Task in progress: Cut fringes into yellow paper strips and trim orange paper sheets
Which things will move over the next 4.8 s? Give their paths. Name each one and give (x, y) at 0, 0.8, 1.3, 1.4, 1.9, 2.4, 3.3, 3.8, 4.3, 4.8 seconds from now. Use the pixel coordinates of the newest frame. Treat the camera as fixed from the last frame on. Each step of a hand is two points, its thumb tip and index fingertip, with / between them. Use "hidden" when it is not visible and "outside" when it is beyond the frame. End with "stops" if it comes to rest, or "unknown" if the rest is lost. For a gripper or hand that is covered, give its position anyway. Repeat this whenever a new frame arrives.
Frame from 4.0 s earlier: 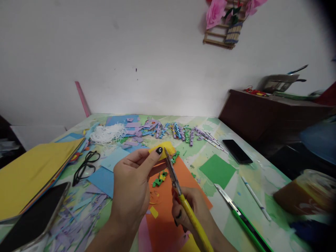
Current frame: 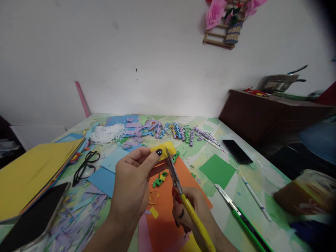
right hand: (167, 210)/(177, 212) (165, 209)/(179, 215) (167, 208)/(178, 212) (166, 206)/(178, 212) (166, 209)/(176, 213) (165, 209)/(177, 214) (171, 205)/(175, 212) (165, 207)/(176, 212) (173, 206)/(175, 212) (165, 206)/(176, 212)

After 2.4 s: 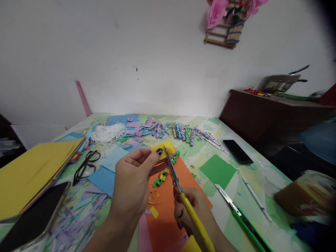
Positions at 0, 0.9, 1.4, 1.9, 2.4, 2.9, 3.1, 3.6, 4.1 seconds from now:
right hand: (165, 209)/(177, 214) (171, 205)/(176, 212) (165, 207)/(176, 212) (173, 206)/(176, 212) (165, 206)/(176, 212) stops

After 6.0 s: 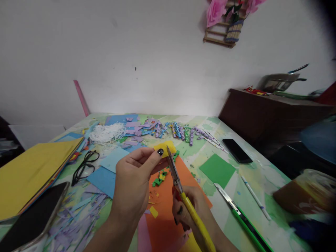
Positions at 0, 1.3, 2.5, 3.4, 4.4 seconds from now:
right hand: (174, 205)/(177, 211) (164, 205)/(178, 213) (168, 204)/(177, 214) (173, 202)/(177, 210) (166, 205)/(177, 214)

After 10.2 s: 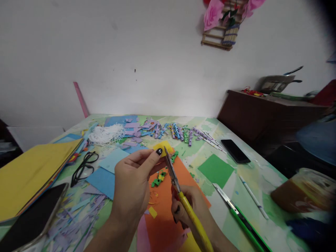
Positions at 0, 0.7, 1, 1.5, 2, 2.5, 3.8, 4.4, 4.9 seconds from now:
yellow-handled scissors: (181, 194) (181, 194) (181, 194) (181, 194) (180, 194) (175, 194) (188, 200) (188, 199) (188, 189)
fringed yellow paper strip: (164, 147) (164, 147) (164, 147) (165, 147) (164, 147) (139, 141) (151, 228) (145, 223) (147, 217)
left hand: (163, 149)/(159, 151) (162, 148)/(160, 152) (162, 149)/(160, 151) (161, 149)/(160, 151) (162, 149)/(159, 151) (138, 140)/(133, 144) (155, 210)/(151, 196) (156, 213)/(156, 199) (156, 213)/(153, 196)
right hand: (164, 207)/(173, 209) (167, 204)/(175, 210) (169, 205)/(176, 210) (169, 205)/(175, 211) (166, 205)/(171, 213) (161, 200)/(170, 211) (176, 197)/(192, 209) (174, 200)/(185, 208) (180, 189)/(182, 185)

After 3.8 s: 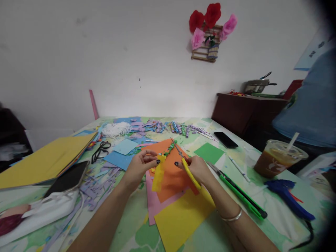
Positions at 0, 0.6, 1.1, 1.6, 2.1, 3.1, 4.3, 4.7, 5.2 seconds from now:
yellow-handled scissors: (185, 165) (185, 163) (185, 161) (187, 162) (188, 169) (192, 189) (188, 198) stops
fringed yellow paper strip: (159, 173) (155, 170) (156, 169) (159, 165) (158, 173) (151, 172) (152, 177) stops
small yellow paper sheet: (183, 216) (183, 216) (183, 216) (183, 209) (180, 206) (170, 198) stops
left hand: (161, 160)/(158, 156) (162, 161)/(161, 157) (162, 163)/(159, 157) (162, 160)/(161, 159) (162, 163)/(161, 162) (155, 165)/(153, 166) (158, 169)/(153, 169) stops
right hand: (176, 163)/(188, 171) (174, 163)/(183, 171) (179, 160)/(181, 159) (176, 163)/(184, 164) unknown

